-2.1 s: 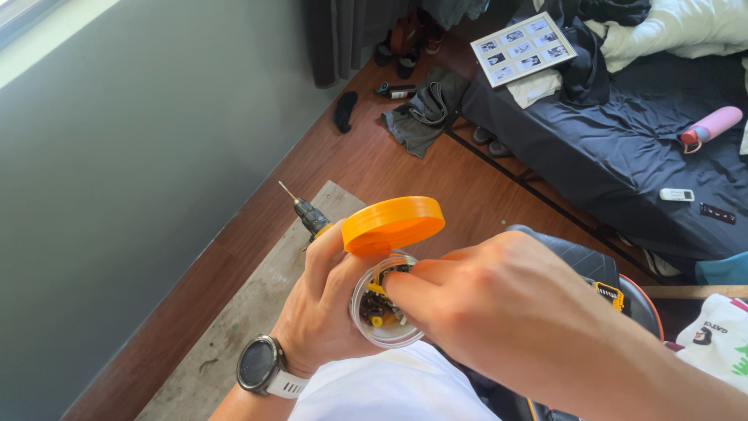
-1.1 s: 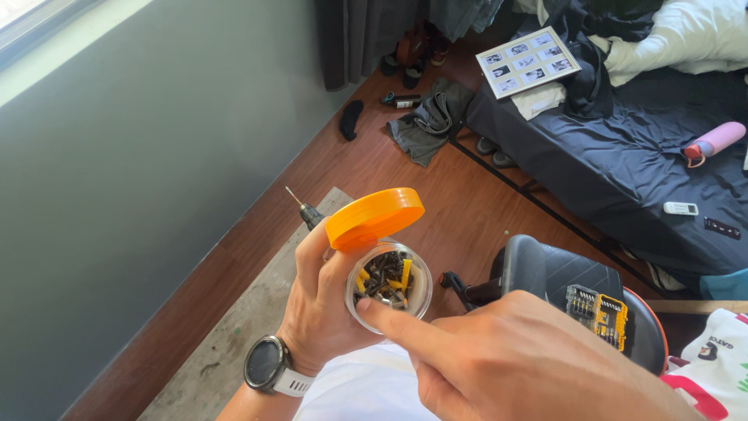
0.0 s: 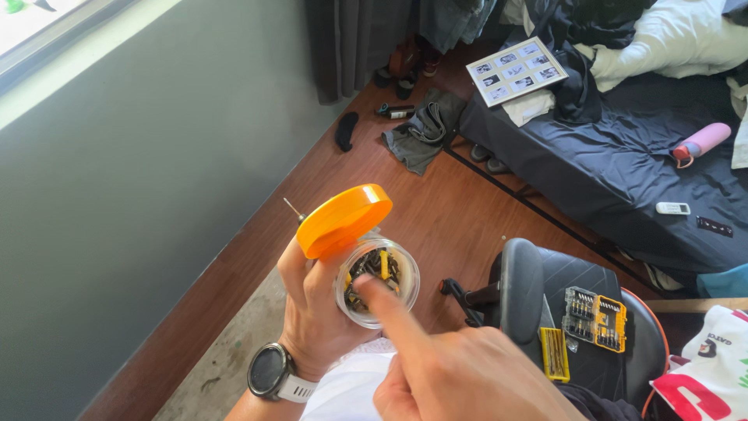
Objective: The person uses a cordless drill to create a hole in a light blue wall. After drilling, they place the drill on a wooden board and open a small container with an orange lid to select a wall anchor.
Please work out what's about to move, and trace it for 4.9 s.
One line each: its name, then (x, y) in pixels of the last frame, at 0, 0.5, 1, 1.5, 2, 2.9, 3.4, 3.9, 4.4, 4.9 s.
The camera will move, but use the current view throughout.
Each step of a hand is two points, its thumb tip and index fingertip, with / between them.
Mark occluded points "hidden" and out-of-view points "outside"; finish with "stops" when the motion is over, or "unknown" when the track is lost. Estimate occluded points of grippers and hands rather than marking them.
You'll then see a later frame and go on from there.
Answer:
clear plastic jar of screws and anchors: (376, 282) (368, 277) (368, 284) (371, 288) (365, 290) (358, 292) (356, 293) (358, 293) (357, 290) (352, 284)
orange jar lid: (344, 221) (322, 223) (320, 234) (328, 241) (314, 242) (304, 242) (299, 243) (303, 242) (299, 237) (292, 229)
left hand: (401, 288)/(337, 239) (398, 277)/(345, 234) (398, 283)/(343, 242) (404, 286)/(361, 254) (404, 293)/(353, 250) (404, 295)/(348, 249) (384, 292)/(317, 238) (407, 301)/(360, 258) (415, 289)/(339, 247) (407, 283)/(313, 253)
right hand: (403, 374)/(386, 284) (384, 383)/(372, 280) (386, 373)/(375, 271) (389, 373)/(398, 278) (392, 381)/(395, 287) (388, 372)/(387, 289) (366, 388)/(362, 285) (380, 374)/(391, 281) (365, 384)/(370, 274) (357, 388)/(356, 294)

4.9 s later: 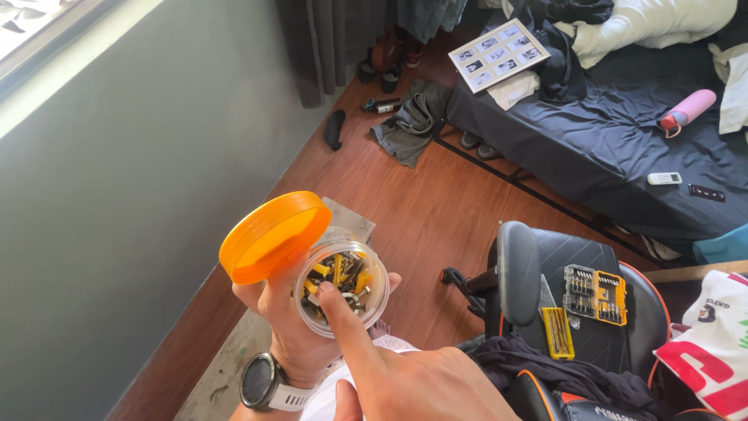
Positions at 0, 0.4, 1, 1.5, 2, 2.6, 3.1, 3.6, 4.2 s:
clear plastic jar of screws and anchors: (340, 287) (347, 301) (352, 301) (361, 303) (356, 248) (343, 208) (340, 207) (348, 219) (355, 223)
orange jar lid: (275, 236) (288, 250) (293, 250) (314, 254) (317, 202) (309, 163) (318, 166) (321, 173) (311, 170)
left hand: (397, 281)/(296, 259) (403, 298)/(315, 261) (399, 301)/(335, 255) (399, 305)/(335, 263) (380, 251)/(327, 212) (366, 219)/(318, 180) (369, 223)/(315, 181) (369, 233)/(324, 191) (379, 240)/(319, 189)
right hand: (354, 390)/(346, 297) (368, 380)/(362, 278) (389, 364)/(374, 279) (395, 360)/(393, 279) (375, 253)/(358, 229) (347, 208)/(349, 198) (344, 208)/(342, 202) (350, 217)/(349, 202) (366, 228)/(364, 216)

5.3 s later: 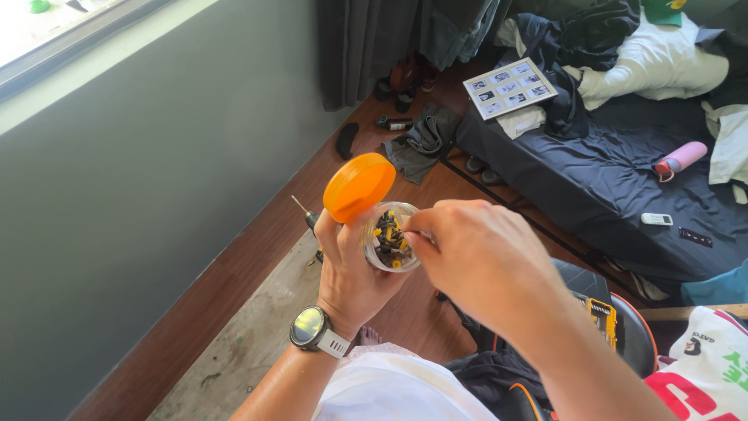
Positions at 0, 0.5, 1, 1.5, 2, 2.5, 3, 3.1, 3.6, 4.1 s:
clear plastic jar of screws and anchors: (393, 237) (394, 232) (393, 217) (389, 207) (402, 218) (401, 218) (396, 224) (394, 224) (394, 225) (399, 229)
orange jar lid: (359, 187) (369, 188) (378, 174) (364, 162) (370, 160) (370, 164) (372, 172) (371, 172) (369, 175) (374, 177)
yellow wall anchor: hidden hidden hidden hidden hidden hidden (464, 209) (446, 205) hidden hidden
small dark screw: hidden hidden hidden hidden hidden hidden (460, 192) (445, 185) (428, 181) (424, 191)
left hand: (415, 251)/(367, 204) (413, 251)/(371, 202) (411, 232)/(375, 184) (402, 224)/(369, 176) (423, 230)/(374, 182) (430, 236)/(369, 178) (431, 246)/(372, 181) (429, 243)/(372, 180) (429, 247)/(372, 185) (432, 250)/(376, 189)
right hand: (407, 240)/(409, 233) (400, 227)/(409, 226) (395, 209)/(408, 206) (390, 205)/(390, 194) (409, 215)/(412, 208) (422, 212)/(420, 201) (463, 174)/(453, 189) (449, 166)/(440, 181) (432, 162)/(423, 176) (425, 167)/(414, 180)

